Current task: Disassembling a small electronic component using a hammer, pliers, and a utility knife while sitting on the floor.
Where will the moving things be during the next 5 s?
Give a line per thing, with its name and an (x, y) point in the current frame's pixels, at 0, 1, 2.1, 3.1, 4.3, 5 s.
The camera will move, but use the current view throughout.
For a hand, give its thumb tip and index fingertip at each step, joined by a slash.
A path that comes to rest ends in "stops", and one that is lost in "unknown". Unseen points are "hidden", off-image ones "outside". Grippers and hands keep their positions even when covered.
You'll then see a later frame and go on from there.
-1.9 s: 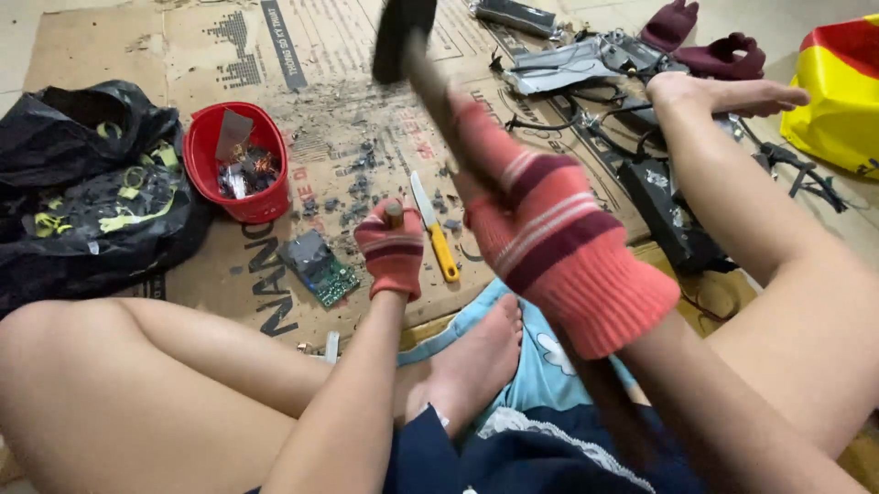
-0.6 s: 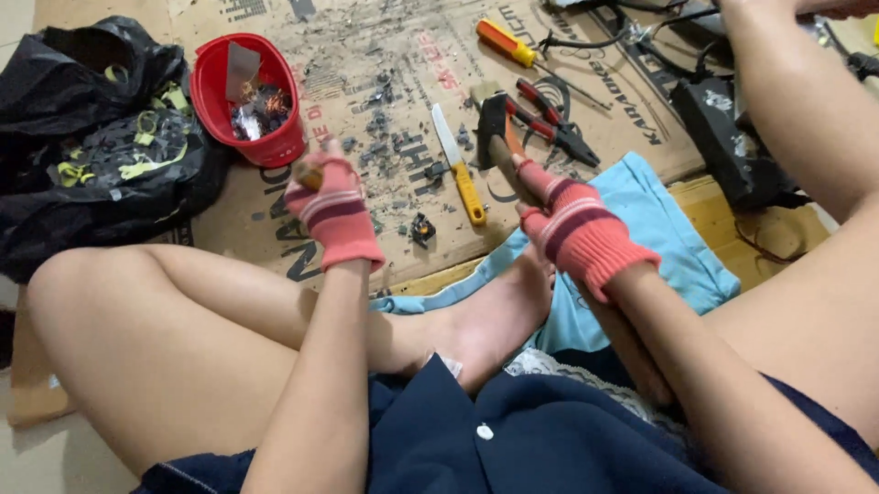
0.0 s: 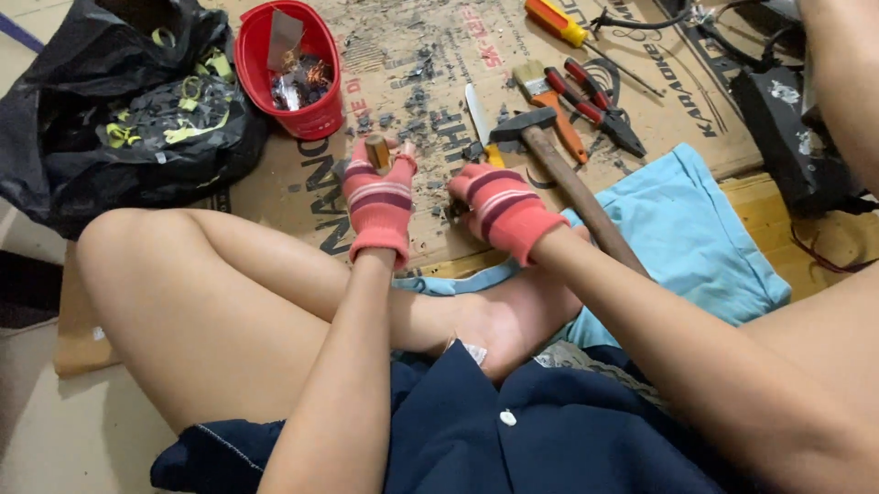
wooden-handled hammer: (570, 185) (570, 185) (570, 185) (570, 185) (570, 185) (666, 157)
wooden-handled screwdriver used as chisel: (380, 155) (443, 145) (443, 145) (443, 145) (422, 82) (454, 114)
small black electronic component: (455, 210) (528, 191) (519, 192) (513, 182) (492, 196) (492, 196)
left hand: (411, 146)/(390, 139) (511, 193)/(512, 178) (477, 171)/(497, 154) (503, 182)/(496, 169) (433, 72)/(443, 81) (483, 87)/(473, 100)
right hand: (469, 216)/(452, 199) (516, 206)/(543, 214) (531, 179)/(537, 164) (519, 188)/(523, 177) (604, 153)/(598, 147) (596, 166)/(590, 160)

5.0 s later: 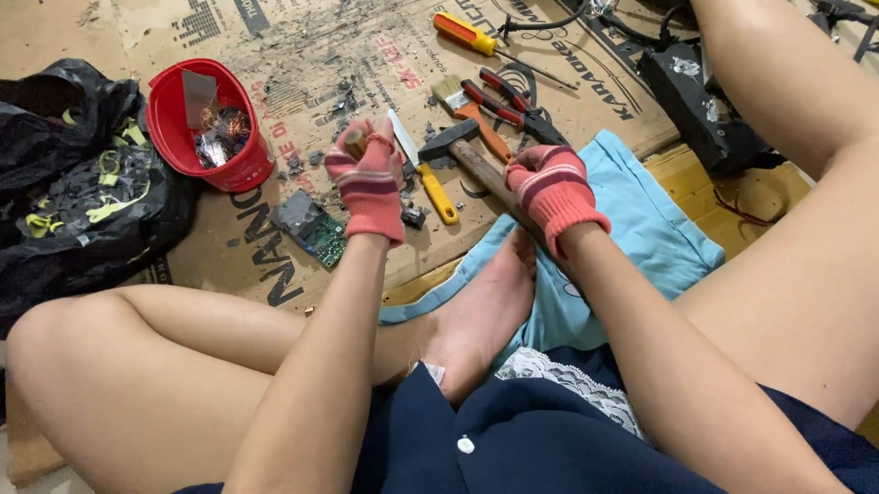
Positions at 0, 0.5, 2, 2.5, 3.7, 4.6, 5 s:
wooden-handled hammer: (505, 192) (500, 187) (513, 220) (516, 226) (523, 231) stops
wooden-handled screwdriver used as chisel: (361, 148) (374, 151) (348, 178) (312, 206) (347, 199) (340, 196) (358, 191)
left hand: (384, 117)/(377, 132) (398, 119)/(397, 143) (372, 144)/(370, 167) (337, 167)/(336, 183) (375, 163)/(375, 182) (371, 160)/(373, 184) (391, 171)/(387, 188)
right hand: (514, 175)/(509, 168) (512, 180)/(506, 174) (496, 195)/(491, 139) (494, 207)/(493, 162) (504, 209)/(491, 170) (501, 215)/(486, 174) (500, 215)/(483, 179)

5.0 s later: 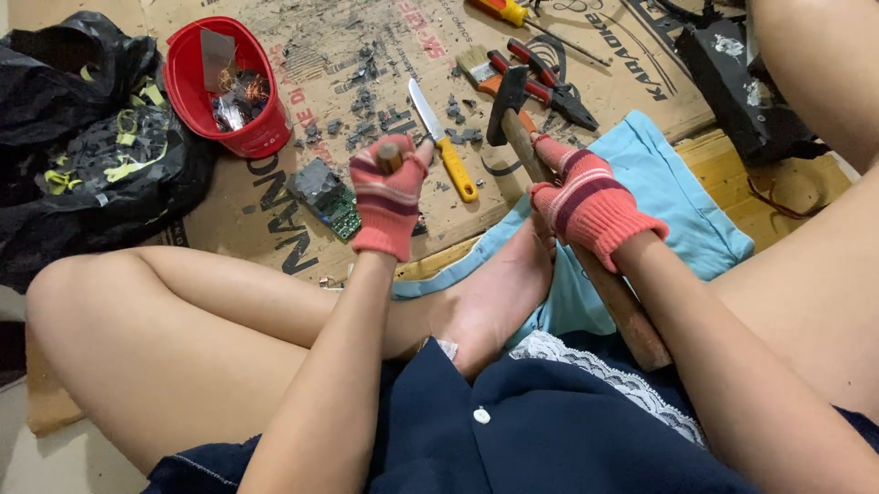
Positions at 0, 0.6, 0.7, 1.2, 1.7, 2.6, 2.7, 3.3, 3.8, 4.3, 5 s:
wooden-handled hammer: (563, 209) (561, 211) (558, 208) (531, 188) stops
wooden-handled screwdriver used as chisel: (390, 159) (339, 162) (318, 161) (302, 208) (324, 231) (332, 229) (333, 227) (336, 203) (354, 207) (366, 217) (342, 205)
small black electronic component: (419, 224) (419, 224) (419, 224) (385, 237) (365, 199) (363, 138) (371, 134) (393, 230) stops
left hand: (424, 139)/(419, 156) (371, 133)/(362, 142) (349, 133)/(338, 141) (321, 179)/(305, 195) (327, 182)/(323, 195) (319, 202)/(329, 195) (316, 205)/(327, 196) (326, 172)/(335, 177) (379, 186)/(369, 189) (394, 187)/(391, 189) (358, 157)/(364, 191)
right hand: (537, 188)/(520, 151) (537, 196)/(528, 157) (534, 197)/(533, 156) (419, 243)/(405, 218) (416, 228)/(420, 191) (472, 166)/(437, 163) (476, 160)/(438, 162) (439, 236)/(438, 253) (439, 234)/(438, 249) (434, 235)/(429, 243) (419, 252)/(414, 233)

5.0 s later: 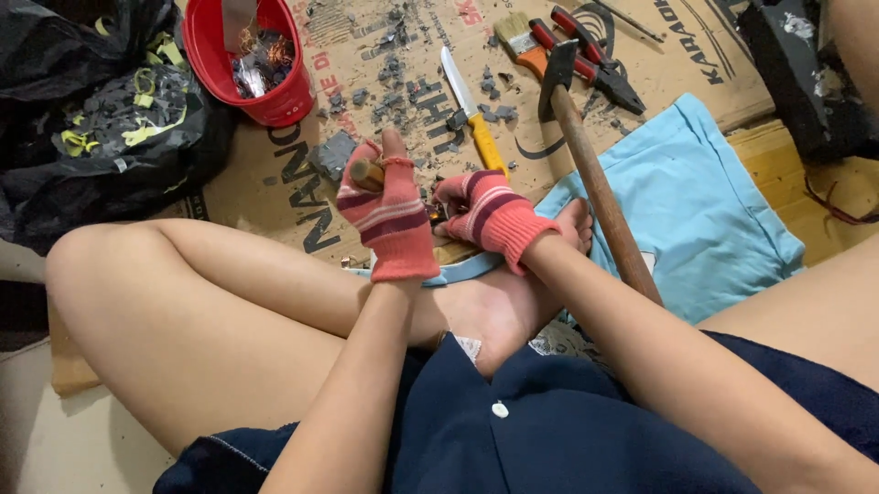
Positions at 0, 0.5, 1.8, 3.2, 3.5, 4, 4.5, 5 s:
wooden-handled hammer: (595, 176) (595, 176) (595, 176) (561, 167) (574, 188) (609, 190) (615, 175) (560, 112)
wooden-handled screwdriver used as chisel: (371, 177) (405, 180) (417, 144) (442, 149) (390, 147) (341, 154) (358, 150) (408, 147)
small black electronic component: (438, 211) hidden hidden hidden hidden (416, 177) stops
left hand: (391, 124)/(395, 162) (436, 136)/(434, 175) (458, 110)/(446, 148) (467, 123)/(467, 143) (412, 115)/(412, 138) (304, 104)/(328, 136) (376, 100)/(383, 120) (435, 121)/(430, 136)
right hand: (446, 228)/(441, 207) (452, 226)/(443, 213) (503, 185)/(511, 169) (504, 103)/(497, 107) (534, 183)/(499, 111) (536, 167)/(539, 123) (554, 143)/(557, 100) (500, 162)/(456, 111)

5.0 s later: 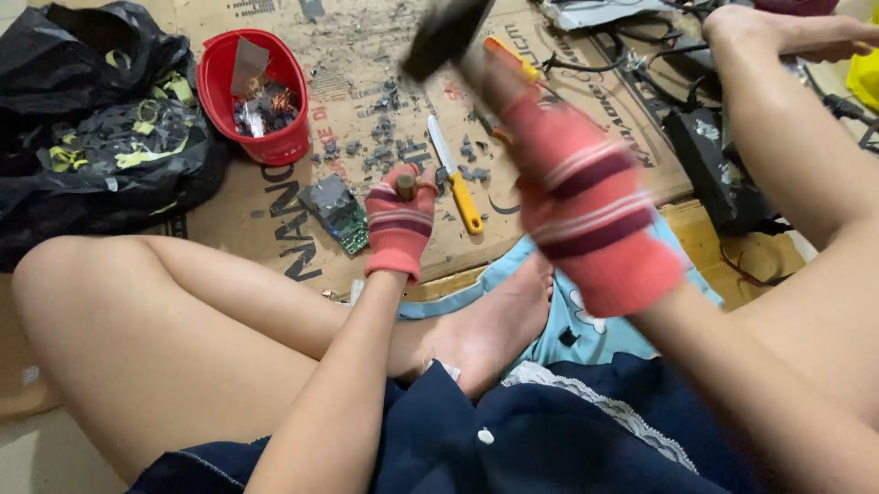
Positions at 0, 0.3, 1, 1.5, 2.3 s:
wooden-handled hammer: (556, 158) (570, 195) (590, 207) stops
wooden-handled screwdriver used as chisel: (405, 188) (350, 185) (347, 172) hidden hidden
small black electronic component: (410, 216) (410, 216) (417, 214) (458, 185) (453, 205)
left hand: (433, 168)/(426, 180) (377, 156)/(369, 163) (379, 151)/(355, 158) (471, 190)/(462, 193) (440, 178)/(432, 185)
right hand: (500, 198)/(466, 151) (524, 188)/(482, 134) (419, 222)/(419, 207) (471, 188)/(471, 217) (466, 183)/(461, 216)

